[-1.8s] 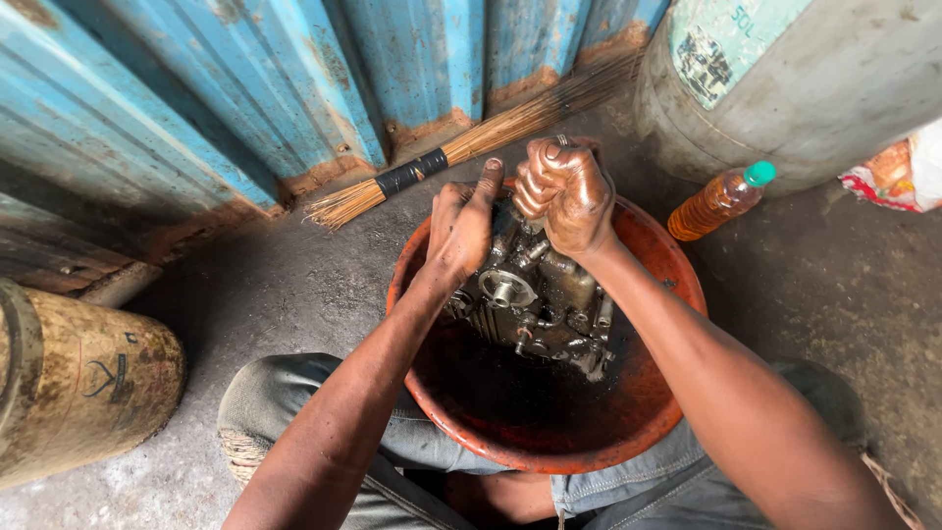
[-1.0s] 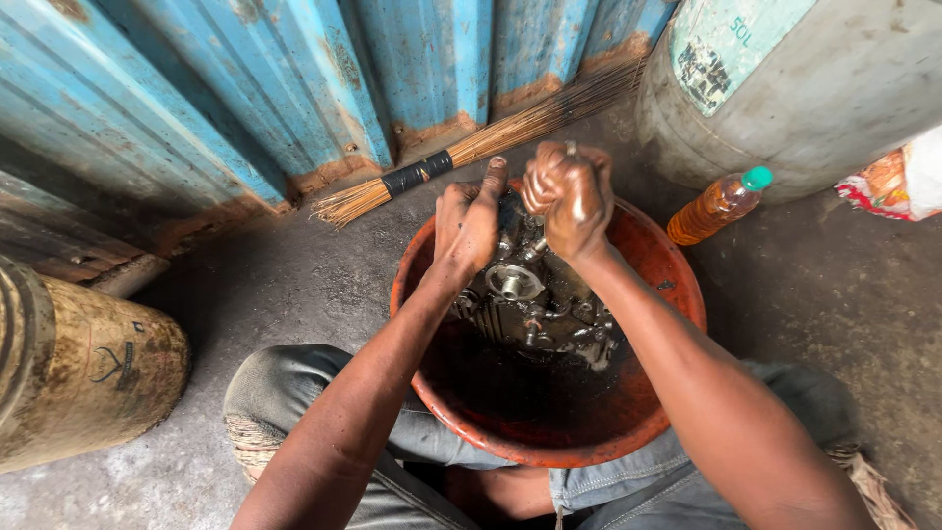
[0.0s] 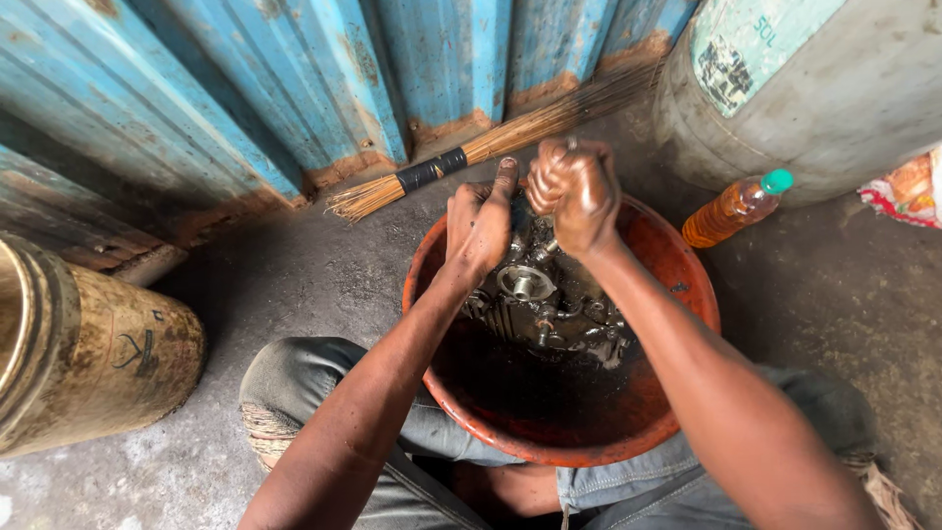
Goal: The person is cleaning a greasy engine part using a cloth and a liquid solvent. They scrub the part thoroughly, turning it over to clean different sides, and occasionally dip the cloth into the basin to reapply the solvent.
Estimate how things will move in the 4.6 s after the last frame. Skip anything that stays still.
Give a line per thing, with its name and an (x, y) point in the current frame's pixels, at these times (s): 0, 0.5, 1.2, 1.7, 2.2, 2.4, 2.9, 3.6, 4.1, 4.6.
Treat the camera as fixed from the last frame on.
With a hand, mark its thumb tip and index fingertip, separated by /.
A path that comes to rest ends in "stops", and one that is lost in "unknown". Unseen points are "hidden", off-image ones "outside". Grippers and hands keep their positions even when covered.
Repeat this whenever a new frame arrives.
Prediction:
greasy metal engine cover: (548, 289) (539, 285) (549, 295) (554, 291) (556, 301) (559, 299) (556, 264) (569, 250) (563, 253) (555, 245)
flat metal scraper: (548, 221) (539, 219) (550, 227) (561, 222) (560, 230) (568, 231) (647, 175) (666, 180) (644, 188) (661, 166)
left hand: (505, 164)/(515, 212) (491, 157)/(504, 210) (514, 160)/(509, 188) (520, 167)/(510, 233) (528, 170)/(527, 218) (531, 165)/(531, 214) (531, 136)/(495, 165) (581, 147)/(522, 160) (555, 166)/(518, 156) (535, 164)/(527, 168)
right hand: (561, 151)/(566, 190) (604, 121)/(581, 161) (601, 129)/(593, 168) (592, 122)/(591, 159) (579, 123)/(582, 163) (597, 128)/(592, 165) (639, 179)/(630, 206) (667, 185)/(642, 209) (622, 196)/(622, 198) (617, 175)/(614, 168)

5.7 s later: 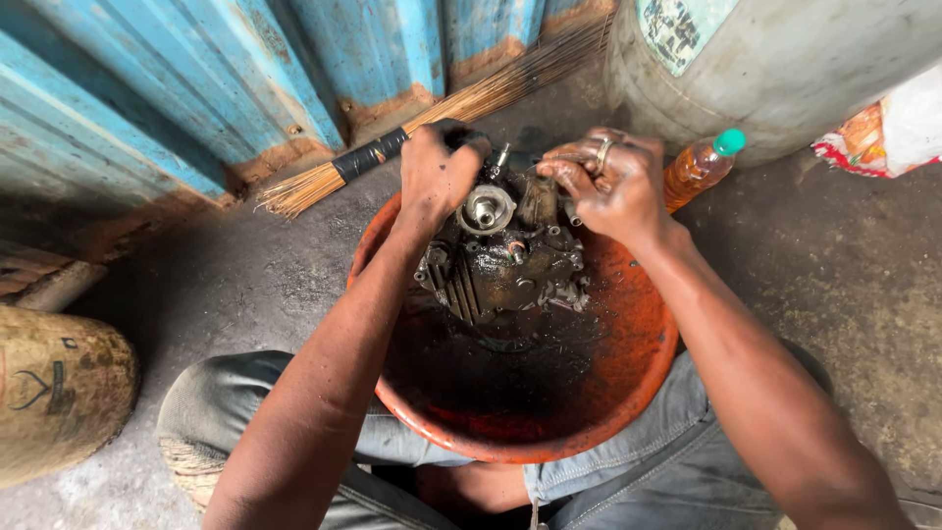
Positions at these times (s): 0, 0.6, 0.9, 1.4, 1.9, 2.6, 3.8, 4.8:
flat metal scraper: (592, 162) (582, 168) (591, 160) (569, 169) (563, 178) (600, 195) (603, 178) (600, 174)
left hand: (478, 147)/(469, 143) (480, 150)/(470, 140) (481, 150)/(466, 149) (469, 160)/(463, 143) (465, 169)/(457, 140) (462, 159)/(449, 137) (469, 145)/(450, 136) (481, 153)/(464, 146)
right hand: (546, 173)/(543, 175) (538, 175)/(533, 172) (540, 172)/(535, 173) (543, 180)/(548, 182) (538, 188)/(535, 194) (545, 185)/(540, 186) (549, 176)/(544, 174) (554, 178)/(547, 180)

